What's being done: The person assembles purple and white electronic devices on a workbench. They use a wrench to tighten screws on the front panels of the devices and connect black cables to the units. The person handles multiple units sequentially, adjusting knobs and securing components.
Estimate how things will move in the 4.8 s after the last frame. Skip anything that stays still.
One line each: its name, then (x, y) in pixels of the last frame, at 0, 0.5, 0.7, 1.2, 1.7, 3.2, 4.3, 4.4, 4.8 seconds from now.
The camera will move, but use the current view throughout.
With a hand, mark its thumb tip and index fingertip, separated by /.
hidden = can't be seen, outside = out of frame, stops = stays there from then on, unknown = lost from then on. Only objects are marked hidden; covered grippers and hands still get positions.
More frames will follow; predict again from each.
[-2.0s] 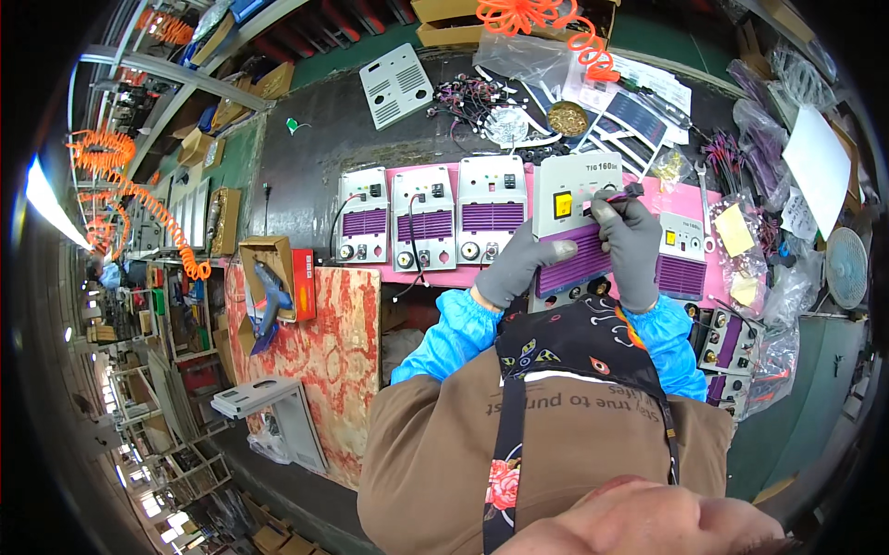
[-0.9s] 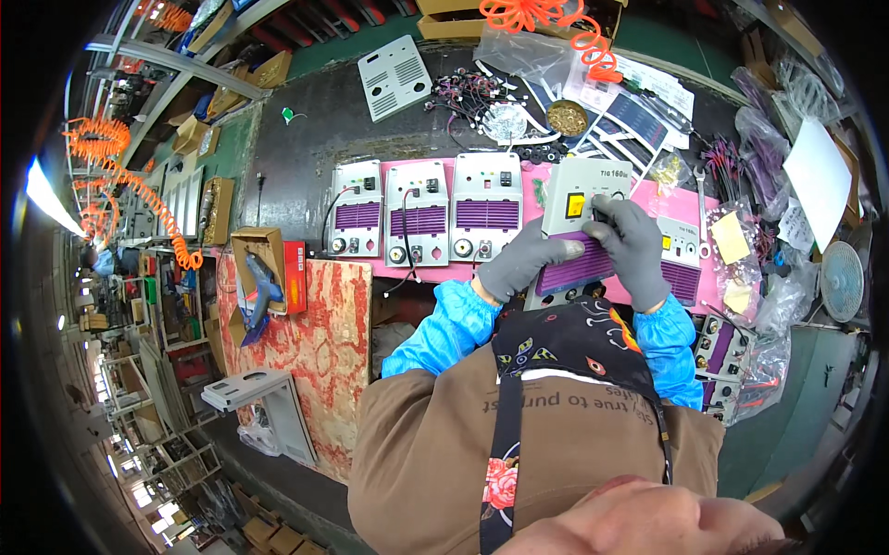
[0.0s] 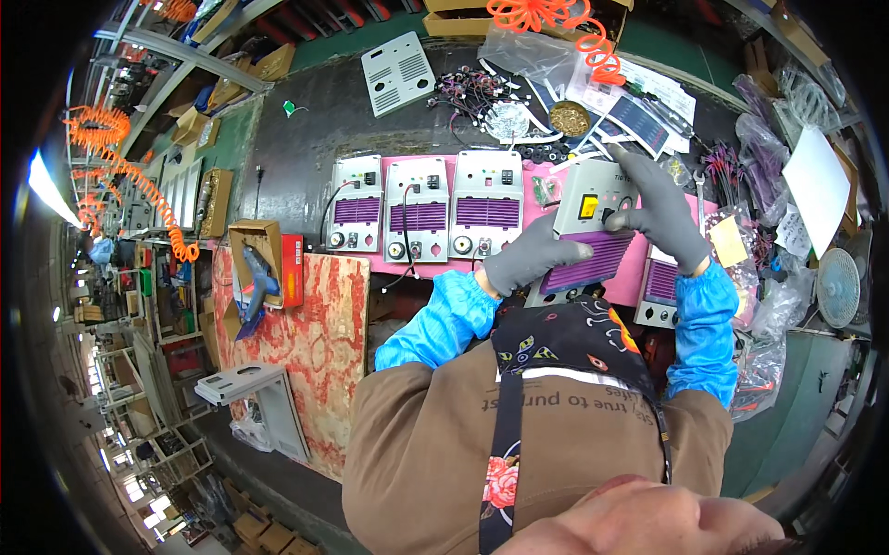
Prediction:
purple and white front panel: (589, 229) (596, 228) (593, 228) (561, 224) (484, 228) (548, 228) (532, 223) (528, 223) (531, 231)
black cable with switch: (610, 216) (615, 216) (607, 216) (564, 197) (478, 203) (556, 200) hidden hidden (531, 201)
left hand: (592, 255)/(601, 222) (595, 245)/(599, 218) (587, 241)/(594, 227) (536, 223)/(552, 212) (452, 232)/(468, 208) (534, 231)/(542, 218) (524, 236)/(531, 218) (522, 233)/(530, 216) (504, 225)/(519, 217)
right hand: (611, 221)/(614, 155) (617, 210)/(620, 185) (622, 188)/(615, 169) (611, 219)/(605, 204) (660, 214)/(659, 205) (574, 192)/(565, 165) (541, 207)/(528, 181) (538, 209)/(526, 183) (700, 222)/(705, 216)

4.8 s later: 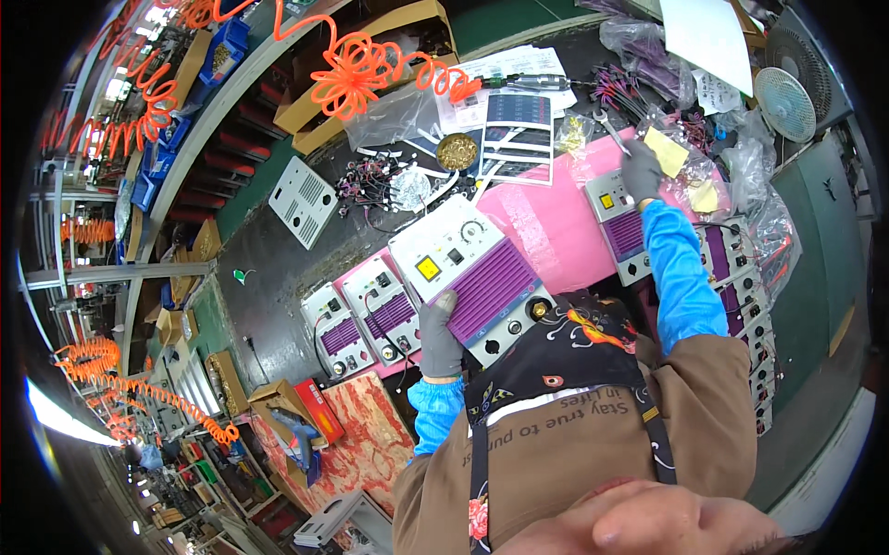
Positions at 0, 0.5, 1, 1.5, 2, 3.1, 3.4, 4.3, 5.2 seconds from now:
purple and white front panel: (472, 282) (473, 278) (482, 275) (476, 277) (481, 284) (453, 279) (422, 300) (416, 298) (428, 293)
silver wrench: (617, 140) (623, 142) (523, 225) (487, 251) (489, 254) (564, 224) (557, 233) hidden (570, 247)
black cable with switch: (456, 257) (457, 254) (466, 249) hidden hidden (439, 253) (403, 287) (410, 295) (422, 288)
left hand: (445, 293)/(456, 276) (450, 290)/(457, 269) (461, 285)/(468, 264) (460, 287)/(468, 269) (465, 288)/(471, 267) (434, 292)/(437, 266) (394, 327)/(395, 293) (392, 326)/(400, 299) (406, 324)/(412, 294)
right hand: (626, 153)/(627, 145) (637, 166)/(642, 162) (561, 255)/(553, 222) (533, 277)/(515, 250) (533, 277)/(516, 253) (579, 247)/(581, 234) (573, 256)/(577, 244) (495, 224)/(487, 223) (484, 142)/(469, 140)

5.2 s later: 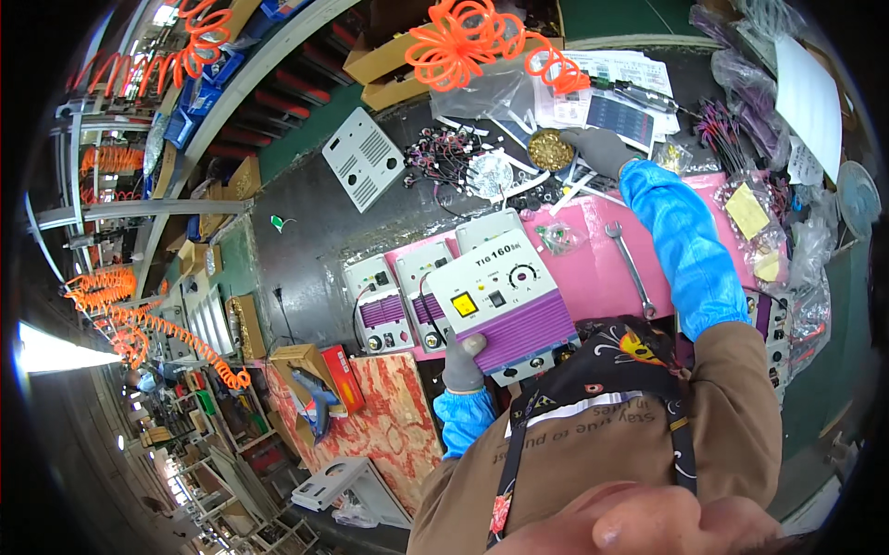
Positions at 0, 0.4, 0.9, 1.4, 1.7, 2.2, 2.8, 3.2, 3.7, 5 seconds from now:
purple and white front panel: (503, 305) (504, 297) (513, 290) (543, 284) (555, 290) (568, 293) (579, 292) (559, 290) stops
silver wrench: (631, 268) (631, 268) (631, 268) (631, 268) (631, 268) (631, 268) (631, 268) (631, 268) (629, 257) (587, 289)
black cable with switch: (497, 298) (497, 285) (510, 276) (538, 264) (553, 275) (575, 287) (562, 281) (554, 278) (551, 275) (555, 282)
left hand: (477, 339)/(482, 298) (479, 323)/(486, 287) (490, 315)/(492, 277) (523, 307)/(522, 273) (540, 321)/(542, 291) (563, 336)/(563, 301) (579, 344)/(578, 307) (544, 322)/(547, 293) (537, 316)/(542, 290) (541, 327)/(547, 298)
right hand: (580, 145)/(564, 137) (592, 140)/(588, 129) (586, 145)/(576, 140) (587, 247)/(578, 236) (588, 265)/(576, 253) (597, 269)/(588, 242) (603, 283)/(580, 265) (633, 261)/(640, 231) (642, 295)/(650, 278) (621, 335)/(617, 298)

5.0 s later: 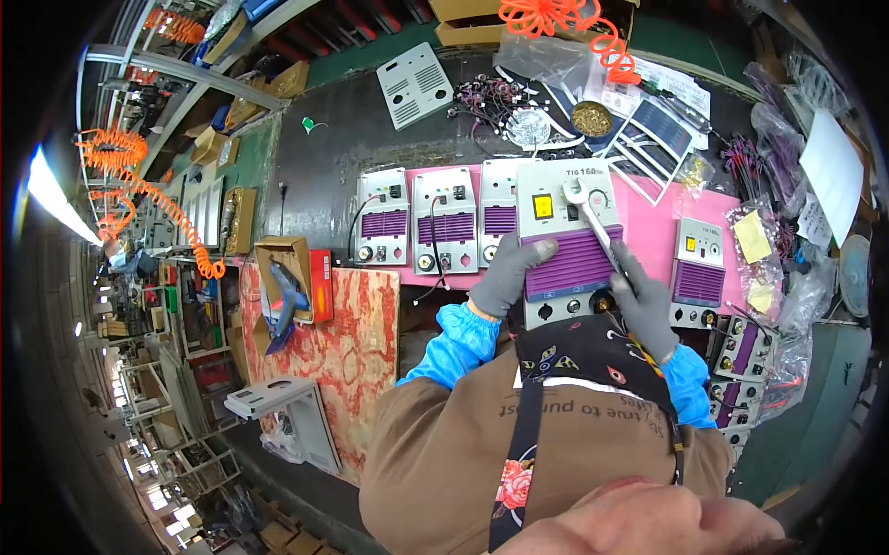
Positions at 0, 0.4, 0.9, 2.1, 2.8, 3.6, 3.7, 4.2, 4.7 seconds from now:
purple and white front panel: (567, 240) (563, 238) (570, 207) (631, 245) stops
purple and white front panel: (499, 215) (499, 215) (499, 215) (499, 215) (499, 215) (504, 200) (497, 200) (462, 202) (581, 208)
silver wrench: (599, 232) (655, 232) (653, 231) hidden hidden hidden hidden hidden hidden
black cable with switch: (572, 212) (566, 206) (569, 165) (609, 224) stops
black cable with switch: hidden hidden hidden hidden hidden hidden (716, 202) (679, 250) (734, 268)
left hand: (551, 245)/(561, 227) (542, 237)/(551, 220) (563, 192)/(579, 181) (558, 243)/(533, 200) (546, 244)/(534, 218) (541, 228)/(529, 210) (528, 224)/(511, 205) (470, 209)/(462, 185) (563, 226)/(562, 188)
right hand: (622, 284)/(625, 249) (653, 260)/(660, 244) (620, 283)/(641, 238) (683, 274)/(693, 261) (721, 176)/(719, 159) (714, 233)/(723, 210) (720, 244)/(728, 216) (696, 266)/(687, 255) (766, 324)/(758, 297)

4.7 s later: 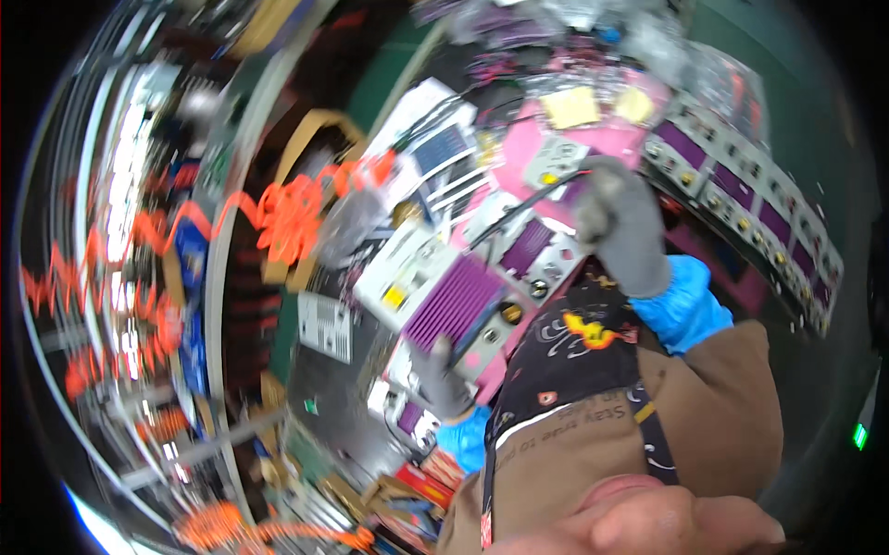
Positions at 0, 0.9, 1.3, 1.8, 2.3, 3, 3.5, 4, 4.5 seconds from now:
purple and white front panel: (447, 302) (473, 293) (480, 294) (486, 296) (483, 298) (482, 301) (481, 311) (418, 358) (443, 341)
black cable with switch: (528, 204) (475, 248) (480, 260) (477, 270) (478, 276) (476, 276) (429, 312) (400, 335) (430, 352)
left hand: (441, 338)/(421, 315) (477, 335)/(464, 303) (485, 335)/(473, 302) (490, 336)/(477, 303) (497, 339)/(480, 304) (505, 340)/(486, 302) (505, 346)/(485, 306) (425, 360)/(413, 353) (468, 307)/(454, 320)
right hand: (608, 173)/(577, 171) (532, 199)/(514, 193) (517, 270)/(496, 237) (496, 279)/(487, 254) (490, 280)/(486, 268) (505, 276)/(480, 267) (501, 275)/(454, 232) (529, 212)/(521, 205) (548, 248)/(543, 240)

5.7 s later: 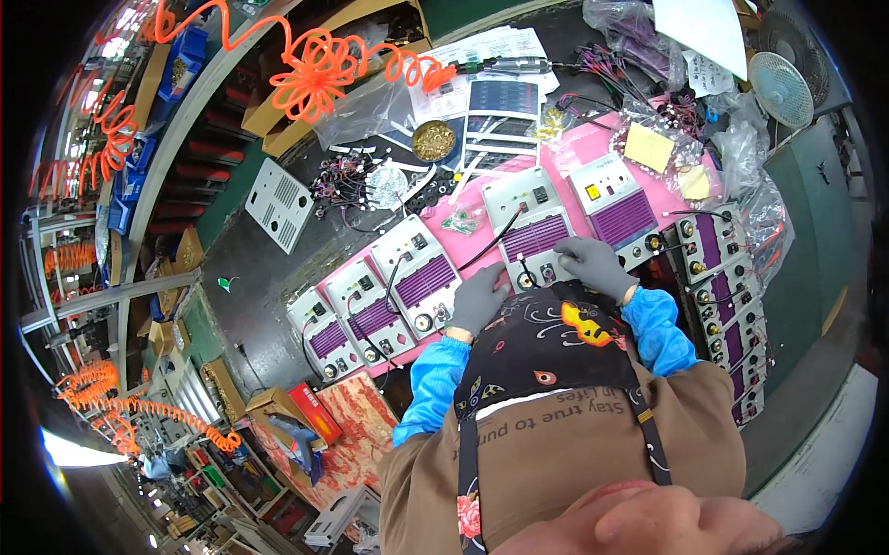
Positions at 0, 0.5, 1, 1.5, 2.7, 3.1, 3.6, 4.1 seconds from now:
purple and white front panel: (617, 212) (617, 212) (617, 212) (637, 196) (457, 230) (469, 223) (464, 248) (477, 265)
black cable with switch: hidden hidden hidden hidden hidden (604, 97) (597, 158) (540, 238)
left hand: (507, 287)/(504, 266) (511, 274)/(504, 272) (514, 269)/(500, 277) (514, 272)/(515, 267) (442, 257)/(442, 238) (449, 244)/(453, 223) (453, 265)/(452, 238) (471, 274)/(471, 247)
right hand: (564, 259)/(560, 248) (563, 253)/(558, 243) (578, 237)/(579, 215) (645, 211)/(650, 179) (558, 112)/(560, 104) (605, 91)/(606, 91) (632, 158)/(626, 158) (645, 224)/(620, 218)

